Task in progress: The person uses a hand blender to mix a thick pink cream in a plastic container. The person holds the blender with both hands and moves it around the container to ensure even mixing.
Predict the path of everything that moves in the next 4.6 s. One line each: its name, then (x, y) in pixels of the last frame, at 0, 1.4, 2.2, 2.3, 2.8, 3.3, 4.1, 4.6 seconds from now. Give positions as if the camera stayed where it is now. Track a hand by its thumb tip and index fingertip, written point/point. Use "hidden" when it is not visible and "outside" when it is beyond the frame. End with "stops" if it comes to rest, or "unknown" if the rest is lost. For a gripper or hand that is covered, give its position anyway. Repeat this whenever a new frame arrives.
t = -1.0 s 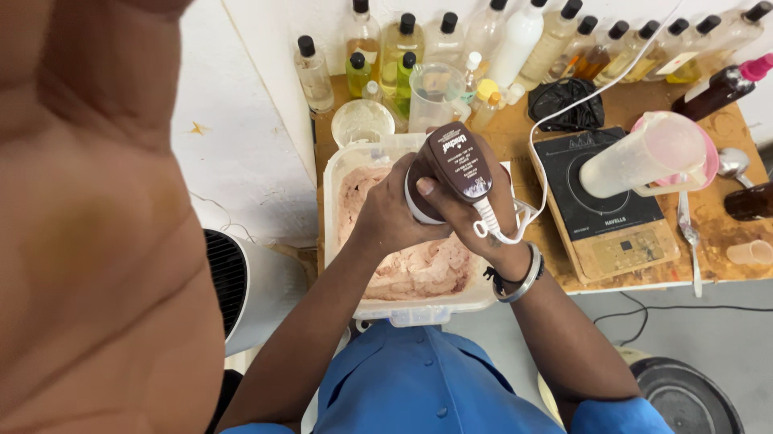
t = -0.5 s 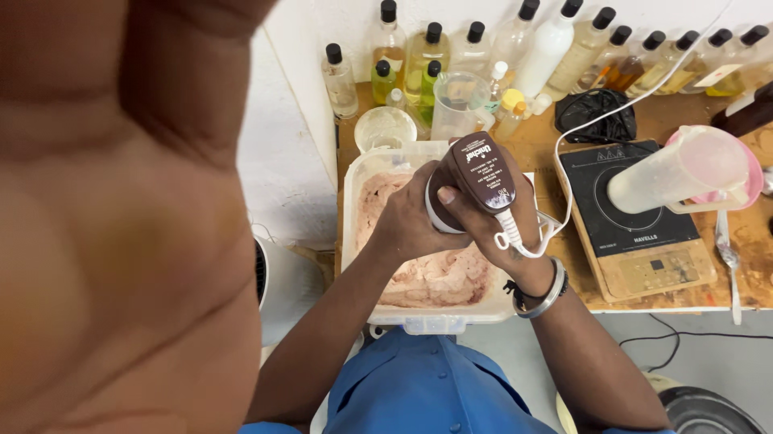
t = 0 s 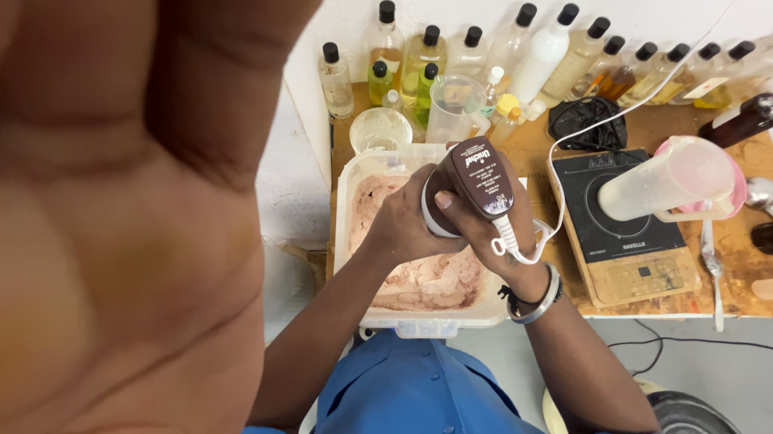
brown and white hand blender: (470, 187) (464, 204) (462, 201) (464, 203) (461, 203) (462, 205) (463, 206) (457, 208)
left hand: (466, 242)/(436, 166) (463, 239)/(452, 186) (462, 252)/(439, 181) (463, 255)/(440, 183) (463, 254)/(440, 185) (462, 257)/(436, 181) (462, 256)/(439, 183) (457, 253)/(445, 188)
right hand: (440, 201)/(456, 152) (430, 199)/(448, 176) (428, 210)/(435, 161) (427, 211)/(432, 161) (428, 212)/(433, 168) stops

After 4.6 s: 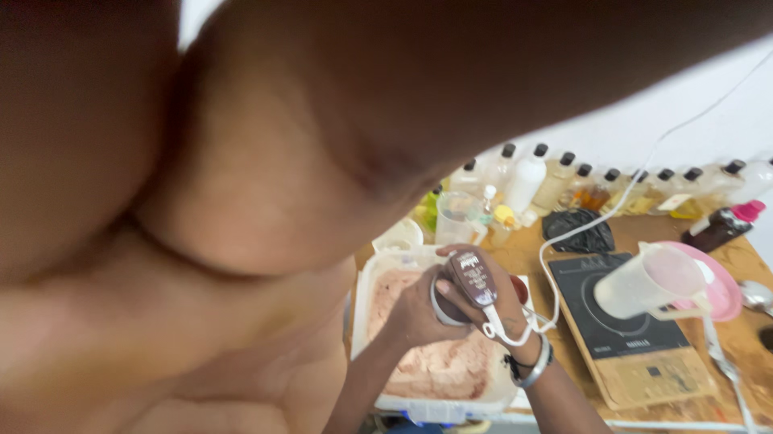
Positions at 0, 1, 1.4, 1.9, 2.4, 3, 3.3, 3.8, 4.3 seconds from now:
left hand: (469, 330)/(452, 272) (479, 336)/(451, 270) (482, 334)/(448, 268) (480, 327)/(451, 264) (479, 325)/(448, 262) (481, 324)/(446, 259) stops
right hand: (439, 288)/(444, 254) (449, 293)/(454, 257) (479, 363)/(489, 312) (683, 387)/(682, 365) (672, 419)/(660, 404) (471, 320)/(492, 276) (461, 310)/(484, 262) (459, 309)/(480, 263) (455, 306)/(478, 256)

